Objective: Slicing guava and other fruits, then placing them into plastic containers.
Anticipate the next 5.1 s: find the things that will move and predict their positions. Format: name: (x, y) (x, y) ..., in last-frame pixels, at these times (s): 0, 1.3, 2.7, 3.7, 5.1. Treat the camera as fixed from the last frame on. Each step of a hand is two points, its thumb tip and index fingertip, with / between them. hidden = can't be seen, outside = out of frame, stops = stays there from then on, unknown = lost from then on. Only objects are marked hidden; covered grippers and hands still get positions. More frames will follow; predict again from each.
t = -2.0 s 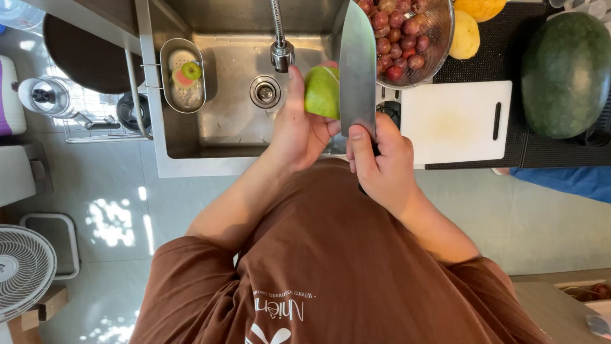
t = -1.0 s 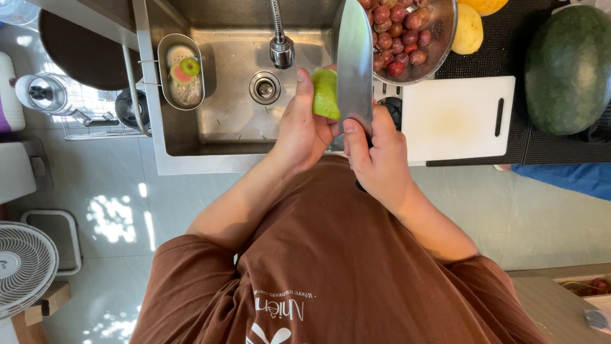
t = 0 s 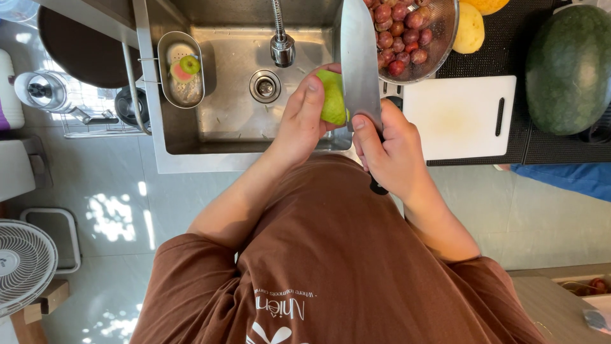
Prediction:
green guava: (332, 97) (329, 102) (326, 109) (323, 111) (291, 91)
large kitchen knife with black handle: (362, 90) (357, 91) (354, 89) (350, 92) (345, 66)
left hand: (311, 77)/(343, 72) (323, 94)/(340, 76) (335, 119)/(339, 81) (337, 129)/(340, 87) (287, 102)/(294, 57)
right hand: (357, 118)/(359, 124) (355, 116)/(354, 123) (353, 114)/(352, 121) (350, 115)/(348, 120) (321, 96)/(333, 79)

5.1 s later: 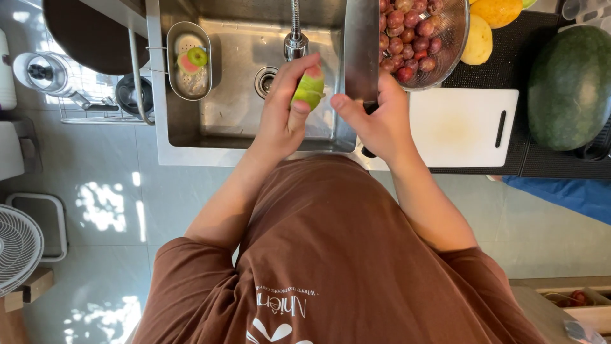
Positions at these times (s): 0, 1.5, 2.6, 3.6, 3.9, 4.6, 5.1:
green guava: (309, 90) (327, 98) (275, 61) (323, 83) (324, 83) (327, 85) (329, 89)
large kitchen knife with black handle: (362, 69) (340, 89) (341, 104) (320, 111) (319, 112) stops
left hand: (306, 101)/(313, 57) (336, 106)/(328, 74) (240, 54)/(271, 35) (284, 59)/(334, 43) (285, 60)/(335, 44) (280, 64)/(337, 44) (279, 78)/(341, 43)
right hand: (336, 97)/(348, 81) (350, 106)/(347, 90) (362, 116)/(354, 91) (334, 135)/(352, 76) (334, 136)/(353, 77) (334, 137)/(356, 77) (338, 141)/(359, 81)

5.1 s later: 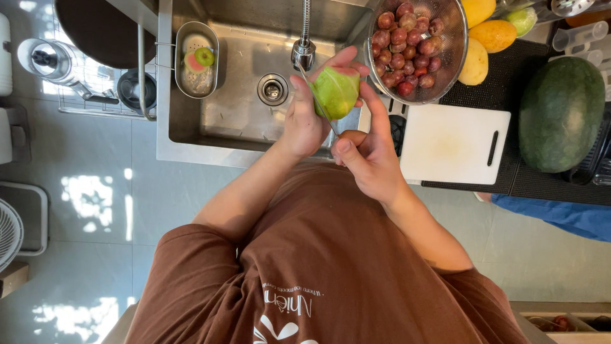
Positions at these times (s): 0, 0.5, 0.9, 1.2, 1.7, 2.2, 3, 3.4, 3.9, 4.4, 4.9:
green guava: (336, 93) (347, 93) (320, 77) (339, 91) (338, 94) (343, 100) (348, 108) (349, 109) (348, 115) (346, 119) (341, 110)
large kitchen knife with black handle: (328, 118) (347, 119) (398, 93) (367, 97) (363, 100) (368, 100) (371, 99) (370, 99) (368, 100) stops
left hand: (290, 78)/(350, 51) (325, 110)/(362, 55) (284, 52)/(332, 39) (311, 70)/(356, 60) (314, 76)/(353, 64) (328, 85)/(355, 67) (343, 102)/(351, 74) (345, 106)/(364, 73) (347, 118)/(361, 88) (360, 138)/(361, 87) (357, 125)/(358, 76)
right hand: (341, 143)/(364, 88) (361, 139)/(358, 100) (386, 124)/(381, 120) (360, 125)/(357, 126) (355, 126)/(359, 121) (363, 126)/(357, 120) (361, 124)/(365, 119) (368, 119)/(360, 122) (364, 126)/(361, 126) (367, 129)/(367, 122) (365, 119)/(357, 126)

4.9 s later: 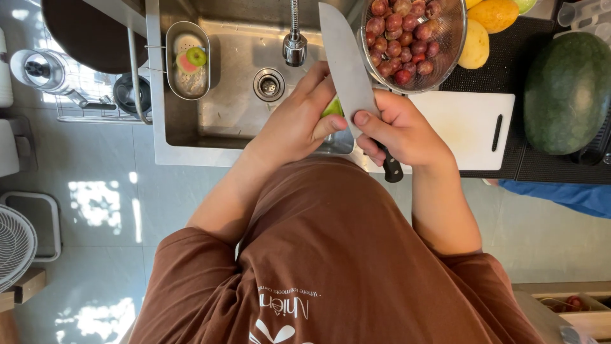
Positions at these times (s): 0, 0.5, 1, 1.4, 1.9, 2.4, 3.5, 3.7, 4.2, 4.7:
green guava: (333, 107) (320, 93) (317, 101) (290, 108) (308, 115) (447, 144) (478, 135) stops
large kitchen knife with black handle: (356, 94) (357, 81) (372, 72) (387, 71) (439, 110) (499, 170) (483, 150) (480, 150) (478, 150) (475, 143)
left hand: (349, 122)/(349, 70) (327, 109)/(325, 51) (331, 129)/(322, 65) (256, 93)/(291, 89) (291, 108)/(310, 101) (455, 162)/(451, 131) (470, 150)/(484, 132) stops
right hand: (359, 114)/(352, 121) (320, 112)/(346, 87) (328, 108)/(362, 80) (356, 87)/(377, 71) (429, 123)/(428, 118) (496, 195)/(505, 184) (484, 179)/(492, 174) (482, 178)/(490, 174) (480, 179)/(489, 176) (477, 169)/(482, 172)

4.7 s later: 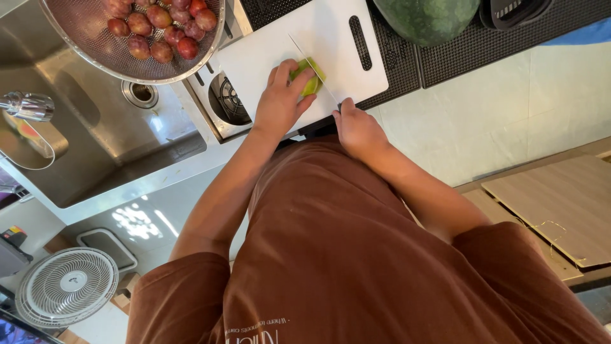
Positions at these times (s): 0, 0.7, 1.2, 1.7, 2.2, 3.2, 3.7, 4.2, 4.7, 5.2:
left hand: (311, 98)/(312, 74) (310, 102)/(320, 69) (306, 104)/(302, 77) (307, 102)/(308, 79) (307, 100)/(308, 78) (306, 100)/(294, 71) (304, 102)/(301, 82) (306, 101)/(305, 81) (307, 99)/(307, 78) (305, 101)/(308, 70)
right hand: (335, 114)/(347, 113) (330, 112)/(344, 112) (338, 121)/(349, 115) (336, 124)/(349, 123) (333, 118)/(346, 118) (325, 114)/(339, 113) (328, 121)/(340, 118) (327, 120)/(339, 118) (323, 108)/(337, 107) (321, 112)/(336, 110)

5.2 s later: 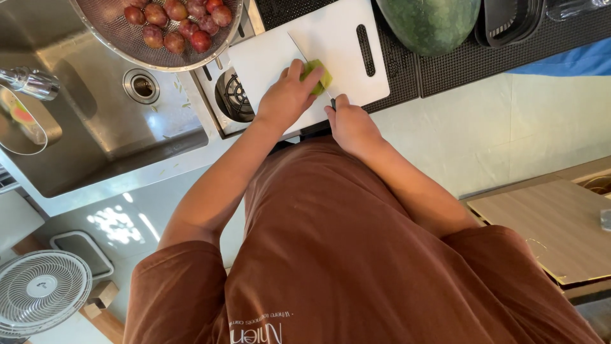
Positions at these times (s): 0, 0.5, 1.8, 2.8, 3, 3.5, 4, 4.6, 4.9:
large kitchen knife with black handle: (319, 79) (324, 83) (322, 91) (315, 79) (313, 79) (318, 86) (317, 84) (318, 88) (319, 93)
left hand: (312, 99)/(318, 69) (311, 98)/(317, 78) (310, 100)/(310, 81) (309, 99)/(313, 78) (308, 101)/(318, 78) (307, 102)/(297, 76) (299, 92)/(314, 77) (290, 90)/(291, 72) (307, 100)/(305, 83)
right hand: (328, 110)/(342, 110) (332, 113)/(344, 114) (332, 122)/(343, 122) (325, 110)/(338, 110) (323, 109)/(337, 110) (325, 117)/(340, 116) (324, 114)/(338, 115) (328, 120)/(341, 120) (328, 122)/(339, 122)

